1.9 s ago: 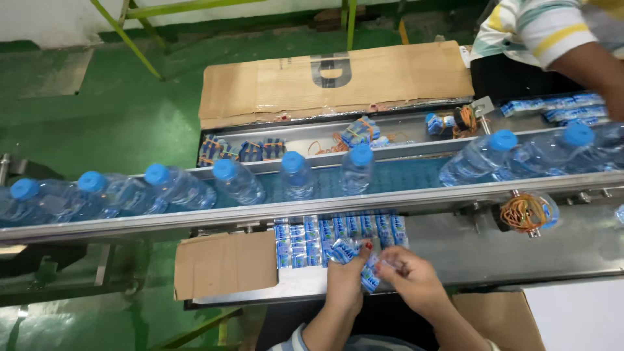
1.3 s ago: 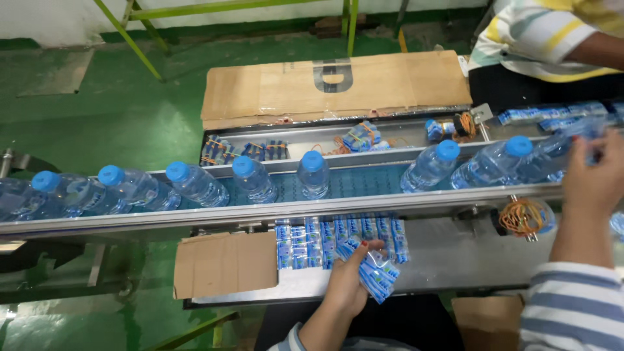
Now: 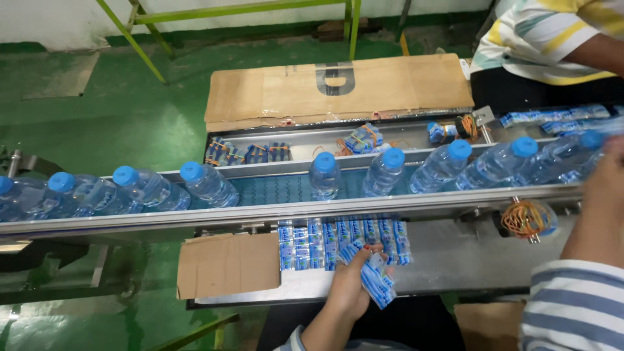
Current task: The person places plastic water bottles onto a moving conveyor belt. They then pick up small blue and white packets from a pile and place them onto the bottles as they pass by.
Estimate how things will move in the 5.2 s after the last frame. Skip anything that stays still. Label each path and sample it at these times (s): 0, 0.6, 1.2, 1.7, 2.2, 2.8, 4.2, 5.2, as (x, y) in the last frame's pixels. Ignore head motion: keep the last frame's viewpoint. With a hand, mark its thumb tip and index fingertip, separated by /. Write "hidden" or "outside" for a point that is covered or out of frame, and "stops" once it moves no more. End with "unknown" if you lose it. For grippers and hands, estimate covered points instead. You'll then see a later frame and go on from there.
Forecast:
stack of blue and white label sleeves: (371, 273) (373, 274) (360, 266) (365, 272) (370, 271) (367, 273) (377, 276) (353, 264)
blue and white label sleeve: (608, 128) (520, 160) hidden hidden hidden hidden hidden hidden
blue and white label sleeve: hidden hidden (376, 267) (382, 269) (542, 172) hidden hidden hidden
left hand: (368, 249)/(375, 246) (373, 246)/(382, 246) (370, 247)/(368, 241) (370, 254)/(372, 250) (368, 249)/(378, 244) (368, 248)/(378, 251) (378, 252)/(387, 254) (357, 248)/(359, 248)
right hand: (620, 140)/(608, 150) (491, 165)/(558, 143) (383, 267)/(377, 268) (388, 266)/(396, 267) (544, 175)/(540, 179) (422, 215)/(450, 204) (448, 173)/(479, 151) (370, 267)/(371, 247)

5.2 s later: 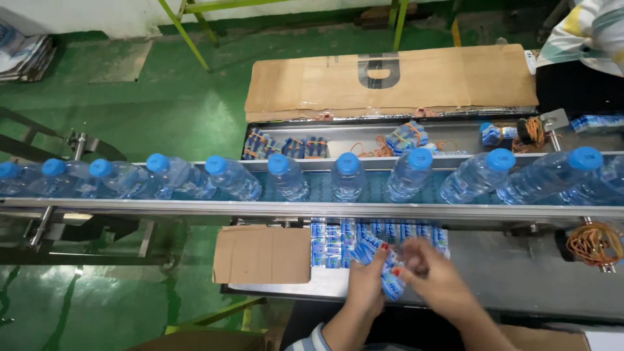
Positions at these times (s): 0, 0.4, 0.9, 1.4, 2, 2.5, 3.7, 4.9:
stack of blue and white label sleeves: (380, 265) (381, 271) (382, 268) (380, 266) (391, 270) (386, 266) (394, 270) (386, 268)
blue and white label sleeve: hidden (461, 242) (459, 181) hidden hidden hidden hidden hidden
blue and white label sleeve: hidden hidden hidden (396, 266) (551, 166) hidden hidden hidden
left hand: (385, 249)/(388, 250) (374, 242)/(384, 246) (375, 243)/(389, 243) (394, 249)/(390, 242) (385, 244)/(400, 245) (392, 246)/(393, 240) (392, 247)/(400, 243) (378, 244)/(389, 241)
right hand: (397, 271)/(400, 251) (485, 255)/(487, 237) (440, 188)/(485, 158) (400, 274)/(399, 267) (557, 173)/(549, 182) (435, 210)/(472, 176) (448, 194)/(507, 143) (570, 167)/(601, 172)

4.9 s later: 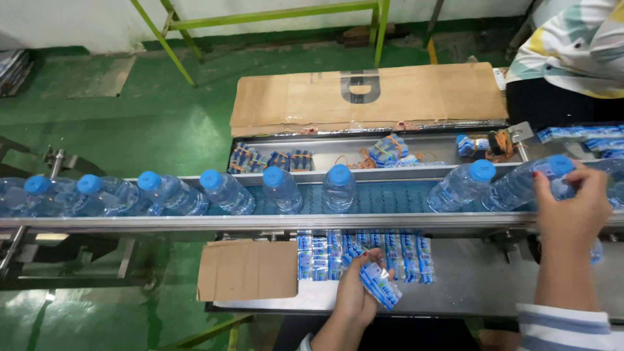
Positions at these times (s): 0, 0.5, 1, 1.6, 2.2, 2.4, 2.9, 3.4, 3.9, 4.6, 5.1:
stack of blue and white label sleeves: (374, 278) (377, 280) (372, 290) (377, 296) (375, 291) (379, 296) (394, 295) (389, 292) (377, 281) (375, 279) (382, 294)
blue and white label sleeve: hidden hidden (390, 281) (536, 172) hidden hidden hidden hidden hidden hidden hidden
blue and white label sleeve: hidden hidden hidden hidden (393, 287) (399, 291) (604, 177) (490, 183) hidden hidden hidden
blue and white label sleeve: hidden hidden hidden hidden hidden hidden hidden hidden (393, 286) (392, 285) (520, 173)
left hand: (366, 254)/(377, 251) (368, 254)/(381, 252) (382, 266)/(384, 262) (370, 269)/(382, 264) (387, 270)/(389, 265) (392, 273)/(394, 267) (390, 268)/(398, 266) (382, 263)/(395, 263) (391, 264)/(382, 260) (391, 268)/(380, 270) (375, 267)/(386, 272)
right hand: (541, 176)/(568, 180) (487, 207)/(548, 188) (397, 281)/(395, 279) (525, 171)/(553, 178) (402, 290)/(400, 282) (406, 291)/(404, 286) (609, 178)/(600, 187) (462, 193)/(516, 158) (403, 283)/(401, 284) (397, 291)/(395, 286) (523, 178)/(524, 176)

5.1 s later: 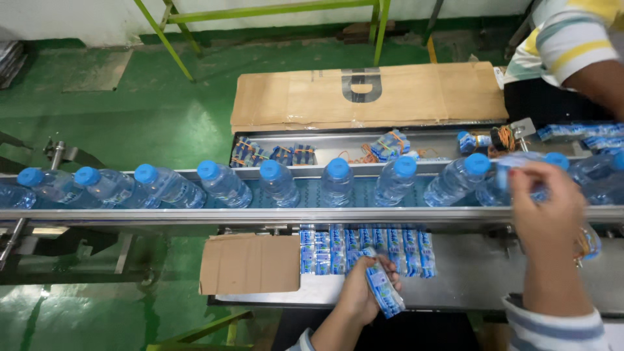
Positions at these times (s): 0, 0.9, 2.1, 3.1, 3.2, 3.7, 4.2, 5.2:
stack of blue and white label sleeves: (380, 286) (373, 277) (378, 278) (371, 277) (373, 278) (386, 282) (376, 260) (390, 288)
blue and white label sleeve: hidden hidden hidden (390, 277) (397, 275) (470, 147) hidden hidden
left hand: (374, 259)/(385, 264) (372, 253)/(378, 251) (372, 252)/(381, 252) (384, 256)/(381, 252) (382, 258)/(384, 259) (379, 256)/(387, 253) (382, 243)/(375, 261) (386, 259)/(396, 261)
right hand: (520, 172)/(521, 170) (376, 210)/(419, 160) (392, 207)/(433, 159) (396, 275)/(395, 275) (409, 274)/(406, 274) (486, 168)/(487, 171) unknown

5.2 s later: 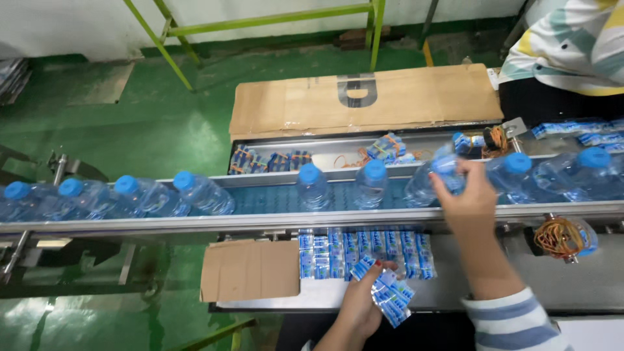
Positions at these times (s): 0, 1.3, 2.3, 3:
stack of blue and white label sleeves: (386, 291) (354, 285) (371, 279) (359, 275)
left hand: (381, 263)/(391, 264) (353, 262)/(354, 256) (365, 255)/(375, 253) (366, 255)/(363, 249)
right hand: (437, 175)/(456, 170) (333, 231)/(352, 187) (403, 184)/(437, 152) (379, 275)/(380, 269)

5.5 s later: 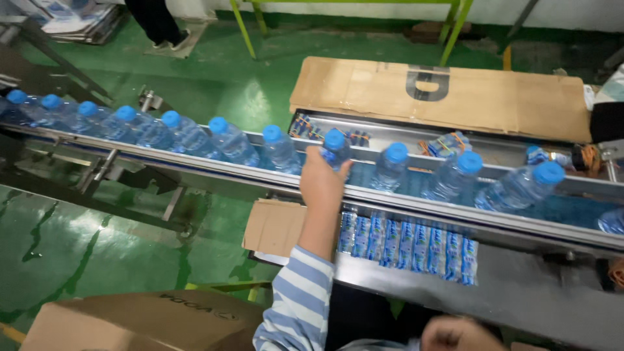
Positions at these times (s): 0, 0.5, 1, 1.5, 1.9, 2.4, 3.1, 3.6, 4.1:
stack of blue and white label sleeves: (331, 158) (318, 225) (356, 260) (402, 288) (403, 282) (402, 278) (390, 276) (402, 279) (395, 278)
blue and white label sleeve: hidden hidden hidden (505, 263) (566, 190) (505, 184) hidden hidden hidden
blue and white label sleeve: hidden hidden hidden hidden hidden hidden (411, 280) (567, 171) hidden
left hand: (350, 164)/(322, 157) (314, 202)/(319, 201) (359, 240)/(364, 237) (399, 257)/(412, 260) (402, 256)/(411, 259) (402, 253)/(410, 254) (405, 258)/(399, 252) (401, 258)/(412, 257) (404, 259)/(403, 254)
right hand: (429, 333)/(430, 339) (417, 170)/(429, 178) (368, 248)/(385, 227) (531, 272)/(531, 259) (557, 191)/(582, 197) (485, 188)/(532, 156) (411, 281)/(413, 274) (559, 190)/(557, 197) (455, 217)/(500, 189)

